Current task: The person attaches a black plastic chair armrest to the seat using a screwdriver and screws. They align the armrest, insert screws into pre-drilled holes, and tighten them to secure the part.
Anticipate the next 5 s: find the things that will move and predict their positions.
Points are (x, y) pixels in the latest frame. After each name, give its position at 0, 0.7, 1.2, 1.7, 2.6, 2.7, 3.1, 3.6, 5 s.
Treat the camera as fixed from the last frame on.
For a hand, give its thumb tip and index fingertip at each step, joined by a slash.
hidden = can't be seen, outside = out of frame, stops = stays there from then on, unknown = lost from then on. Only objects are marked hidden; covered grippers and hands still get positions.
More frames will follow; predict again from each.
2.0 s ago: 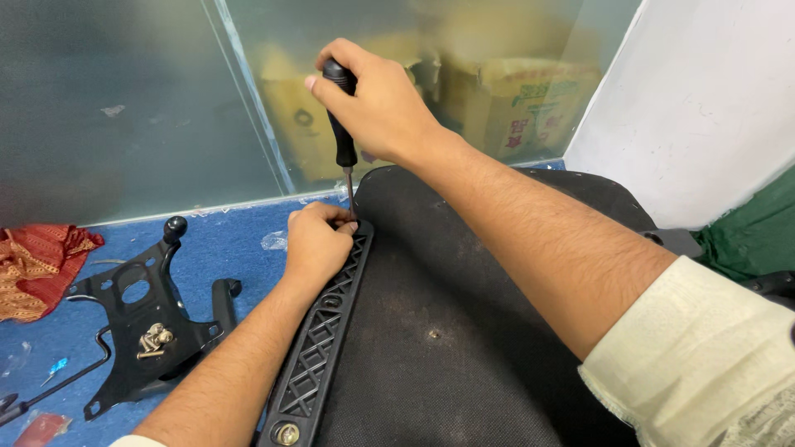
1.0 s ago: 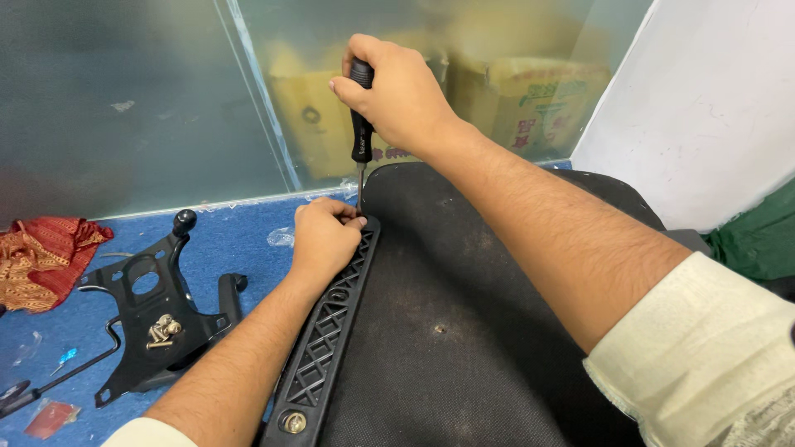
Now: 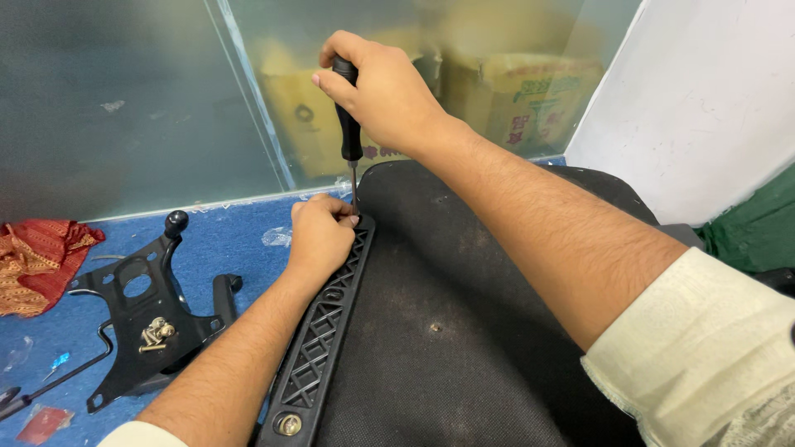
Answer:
right hand: (315, 77)/(324, 64) (354, 67)/(353, 55) (342, 69)/(341, 56) (337, 63)/(330, 52) (321, 77)/(346, 75) (342, 76)/(347, 75) (331, 82)/(347, 72) (337, 84)/(348, 75) (349, 70)/(359, 72)

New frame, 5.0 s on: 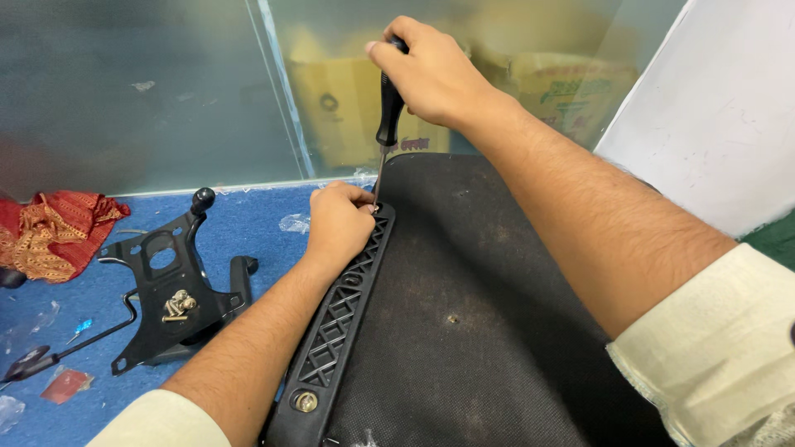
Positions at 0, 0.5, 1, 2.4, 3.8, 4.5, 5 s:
right hand: (382, 54)/(391, 57) (377, 48)/(373, 39) (378, 45)/(381, 40) (359, 55)/(370, 56) (370, 35)/(364, 13) (360, 58)/(363, 48) (361, 56)/(356, 30)

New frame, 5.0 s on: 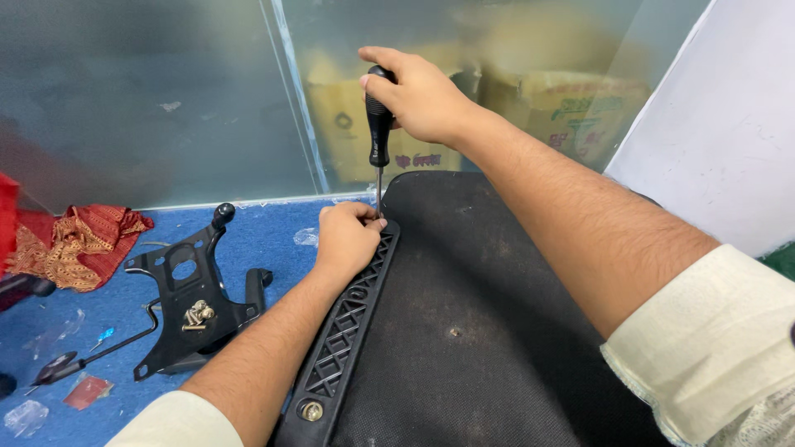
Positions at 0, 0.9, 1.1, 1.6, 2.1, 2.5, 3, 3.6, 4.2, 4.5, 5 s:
left hand: (379, 221)/(375, 218) (383, 210)/(384, 211) (389, 211)/(384, 205) (386, 209)/(386, 205) (379, 208)/(384, 197) (385, 205)/(383, 198) (378, 208)/(384, 200) (368, 223)/(371, 222) (372, 217)/(373, 217) (373, 219)/(374, 217) (381, 206)/(376, 197)
right hand: (365, 82)/(360, 57) (367, 74)/(355, 60) (356, 89)/(369, 82) (358, 79)/(351, 61) (352, 96)/(358, 78) (374, 72)/(360, 60) (371, 79)/(363, 74) (369, 78)/(359, 54) (371, 79)/(372, 69) (381, 80)/(365, 57) (357, 95)/(364, 77)

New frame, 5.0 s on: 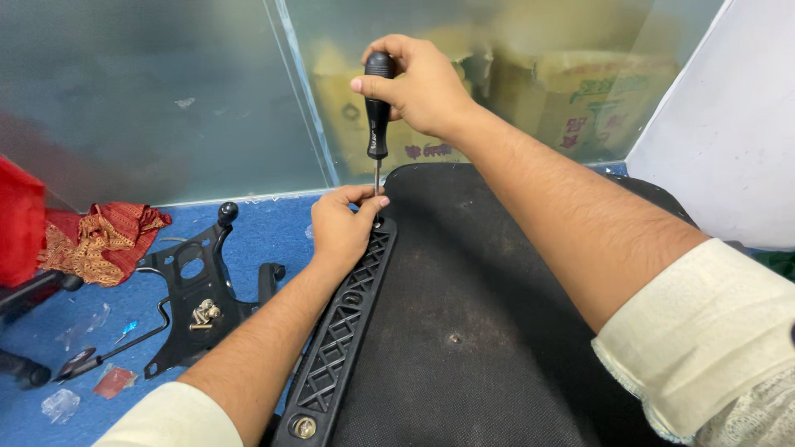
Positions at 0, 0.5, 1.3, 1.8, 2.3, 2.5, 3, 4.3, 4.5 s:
right hand: (354, 83)/(361, 63) (377, 112)/(349, 50) (363, 64)/(350, 40) (358, 70)/(346, 33) (352, 66)/(349, 43) (348, 81)/(356, 63) (354, 86)/(348, 44) (360, 91)/(374, 69) (363, 70)/(356, 55)

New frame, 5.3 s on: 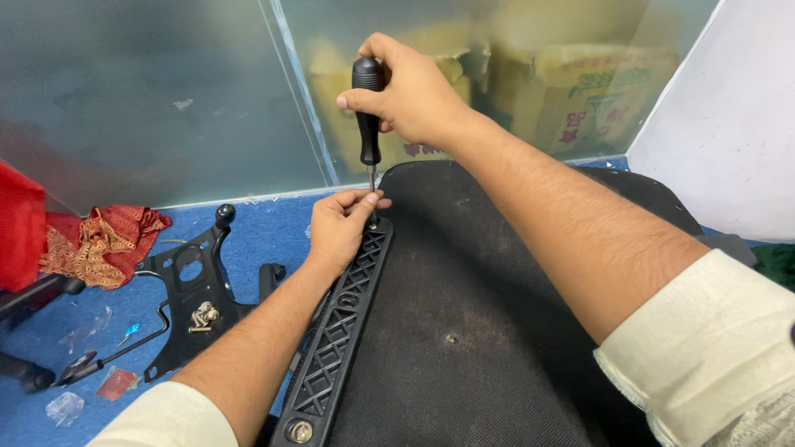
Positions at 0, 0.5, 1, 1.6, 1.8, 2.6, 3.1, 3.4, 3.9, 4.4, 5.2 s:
black-handled screwdriver: (369, 142) (370, 143) (371, 143) (362, 143) (368, 144) (365, 142) (361, 145) (349, 141) (365, 140) stops
right hand: (343, 100)/(360, 67) (344, 82)/(345, 74) (361, 75)/(344, 47) (344, 79)/(332, 55) (339, 96)/(361, 86) (340, 87)/(350, 83) (334, 117)/(359, 77) (340, 102)/(326, 41) (335, 111)/(356, 63) (337, 108)/(345, 81) (348, 105)/(350, 71)

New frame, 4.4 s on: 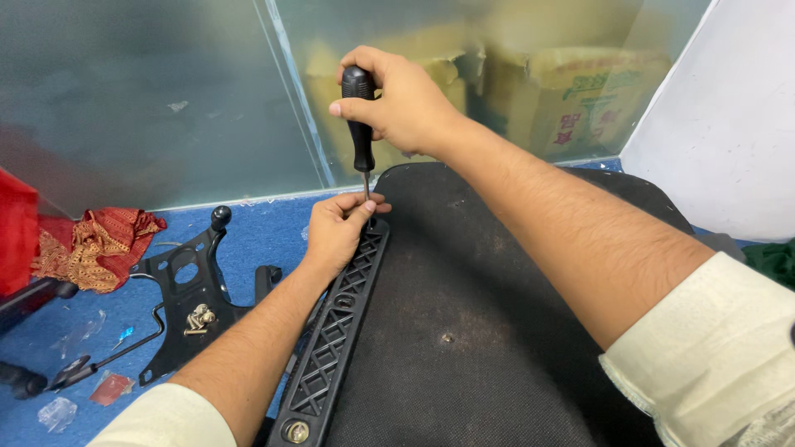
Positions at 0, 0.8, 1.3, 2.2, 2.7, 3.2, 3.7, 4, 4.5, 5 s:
right hand: (334, 110)/(343, 84) (346, 108)/(348, 74) (344, 96)/(336, 65) (357, 98)/(339, 60) (355, 107)/(339, 71) (345, 92)/(330, 47) (359, 97)/(366, 67) (353, 95)/(334, 61) (344, 104)/(348, 67) (354, 93)/(341, 67)

